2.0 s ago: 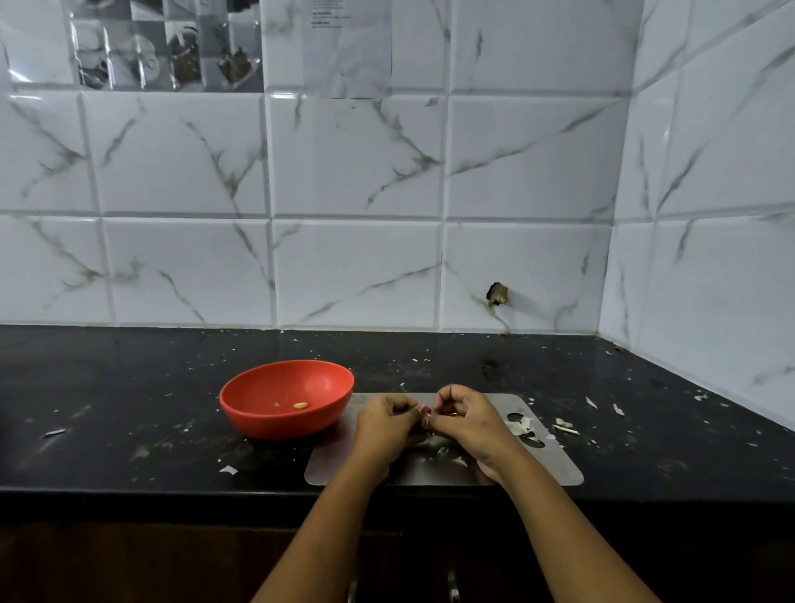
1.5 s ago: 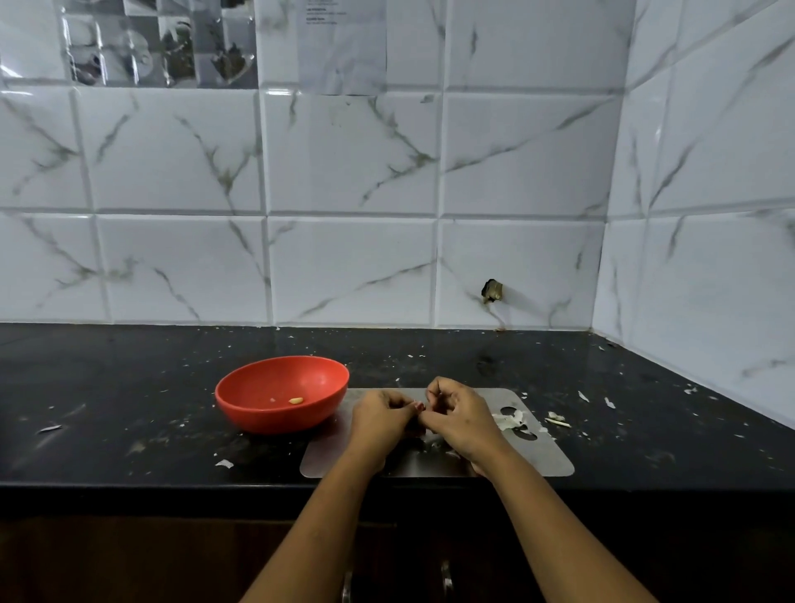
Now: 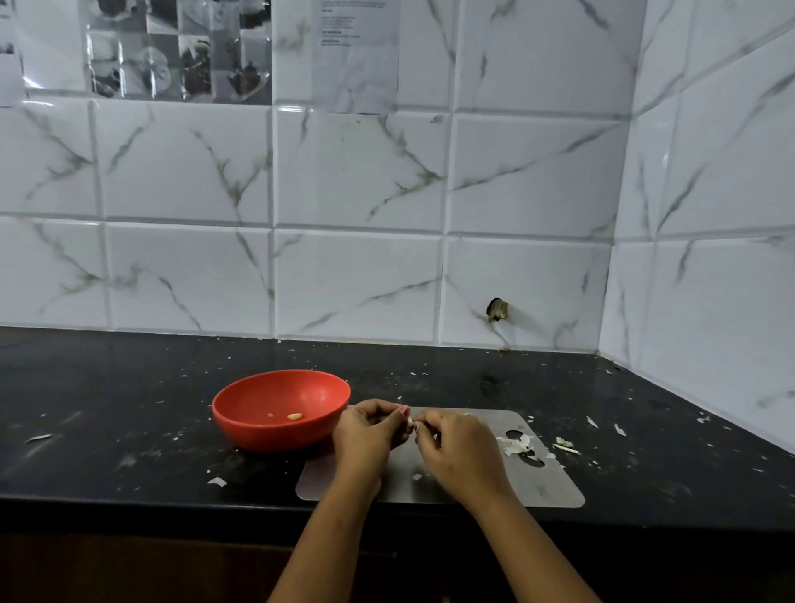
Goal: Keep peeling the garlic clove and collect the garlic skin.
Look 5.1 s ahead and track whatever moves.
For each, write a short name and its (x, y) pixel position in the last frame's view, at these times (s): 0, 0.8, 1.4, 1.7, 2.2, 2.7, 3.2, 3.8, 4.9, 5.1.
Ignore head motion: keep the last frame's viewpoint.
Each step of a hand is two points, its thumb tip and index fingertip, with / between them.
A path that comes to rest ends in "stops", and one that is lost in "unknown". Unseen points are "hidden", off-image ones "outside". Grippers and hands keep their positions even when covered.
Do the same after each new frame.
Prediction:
right hand: (415, 419)/(406, 420) (410, 429)/(408, 432) (411, 430)/(416, 449) (417, 430)/(431, 452) (403, 434)/(413, 425) (406, 429)/(416, 431) (406, 424)/(417, 431) (412, 422)/(417, 426) (410, 423)/(408, 410) (413, 421)/(413, 413)

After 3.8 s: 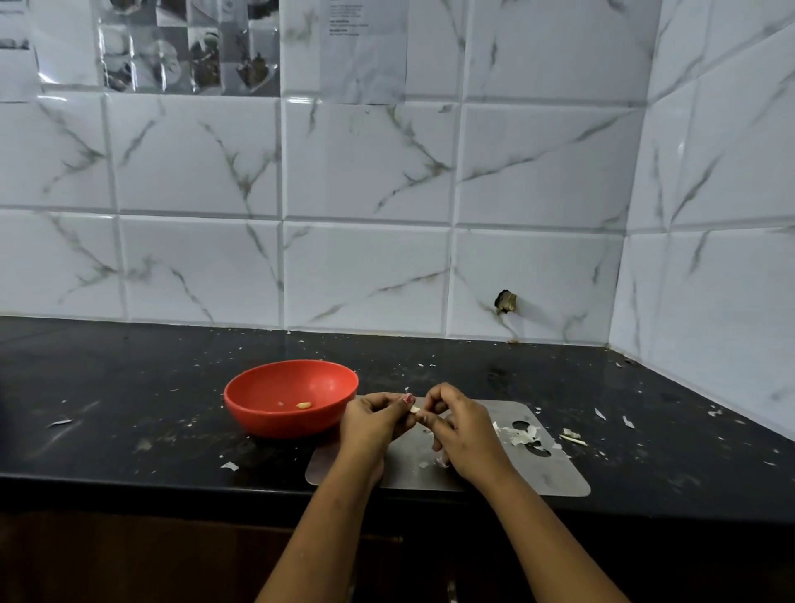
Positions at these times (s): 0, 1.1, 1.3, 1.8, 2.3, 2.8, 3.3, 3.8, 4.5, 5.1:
garlic clove: (414, 409) (419, 409) (425, 405) (431, 400) (433, 400) (431, 401) (428, 405) (426, 401) (428, 395) (425, 408)
left hand: (412, 400)/(414, 403) (415, 404)/(416, 404) (421, 401)/(420, 405) (432, 401)/(429, 392) (432, 402)/(431, 397) (431, 403)/(429, 398) (431, 404)/(431, 401) (427, 400)/(429, 396) (425, 402)/(430, 385) (420, 408)/(428, 405)
right hand: (419, 411)/(424, 414) (417, 412)/(416, 399) (420, 410)/(420, 402) (426, 406)/(425, 399) (429, 404)/(424, 401) (429, 405)/(426, 404) (426, 410)/(425, 406) (423, 413)/(421, 403) stops

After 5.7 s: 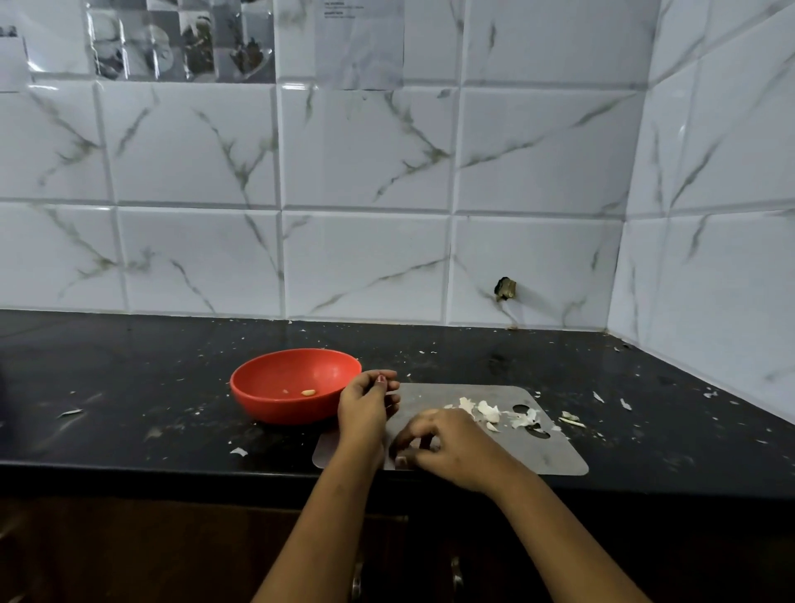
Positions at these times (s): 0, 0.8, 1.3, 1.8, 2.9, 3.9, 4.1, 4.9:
left hand: (380, 381)/(395, 376) (427, 388)/(426, 387) (425, 384)/(421, 385) (424, 385)/(423, 385) (422, 382)/(422, 380) (415, 388)/(419, 392) (412, 387)/(414, 391) (421, 381)/(421, 378)
right hand: (397, 451)/(388, 444) (427, 389)/(432, 384) (424, 388)/(421, 383) (423, 386)/(428, 388) (428, 382)/(427, 380) (428, 382)/(424, 379) (429, 382)/(427, 376) (424, 390)/(428, 379)

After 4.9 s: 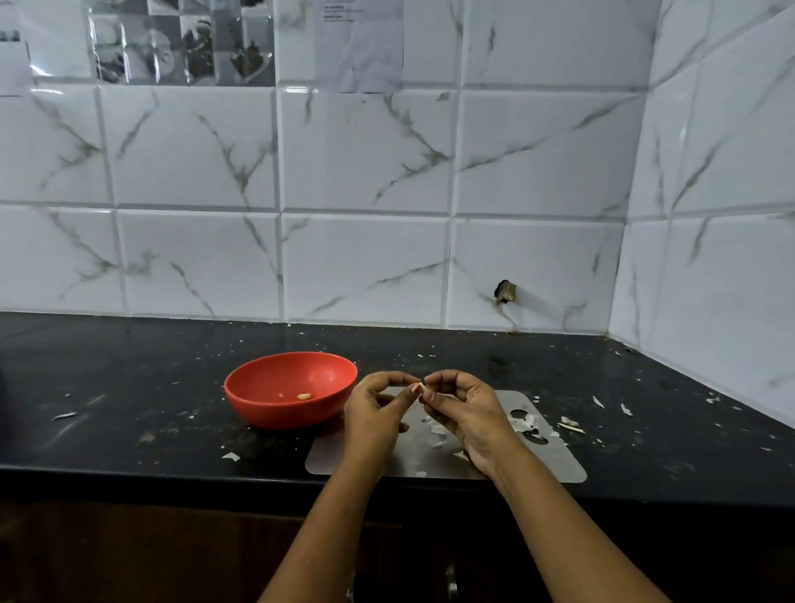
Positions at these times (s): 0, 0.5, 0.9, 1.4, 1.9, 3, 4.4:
left hand: (417, 386)/(417, 383) (418, 392)/(417, 389) (417, 386)/(420, 382) (417, 391)/(422, 380) (418, 387)/(418, 389) (423, 393)/(431, 400) (415, 397)/(418, 390)
right hand: (420, 394)/(424, 383) (419, 398)/(420, 380) (424, 394)/(427, 377) (426, 394)/(445, 379) (428, 393)/(445, 380) (431, 391)/(455, 383) (418, 386)/(423, 386)

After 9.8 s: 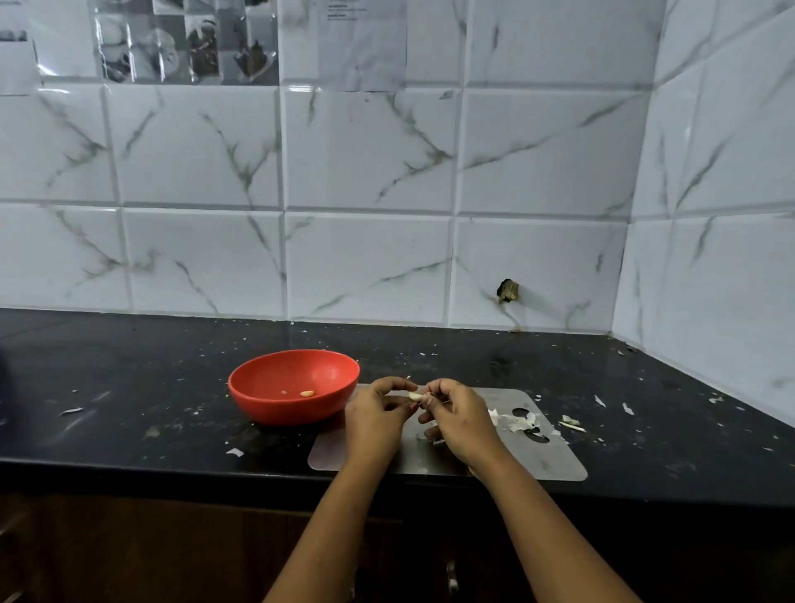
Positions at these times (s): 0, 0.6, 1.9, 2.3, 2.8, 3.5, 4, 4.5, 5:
garlic clove: (415, 395) (419, 396) (419, 394) (400, 389) (399, 388) (408, 396) (407, 396) (415, 389) (413, 391)
left hand: (416, 404)/(419, 388) (420, 399)/(421, 389) (417, 398)/(428, 391) (399, 390)/(411, 389) (396, 400)/(408, 388) (409, 405)/(427, 398) (407, 400)/(424, 394) (409, 402)/(426, 392) (416, 393)/(418, 386)

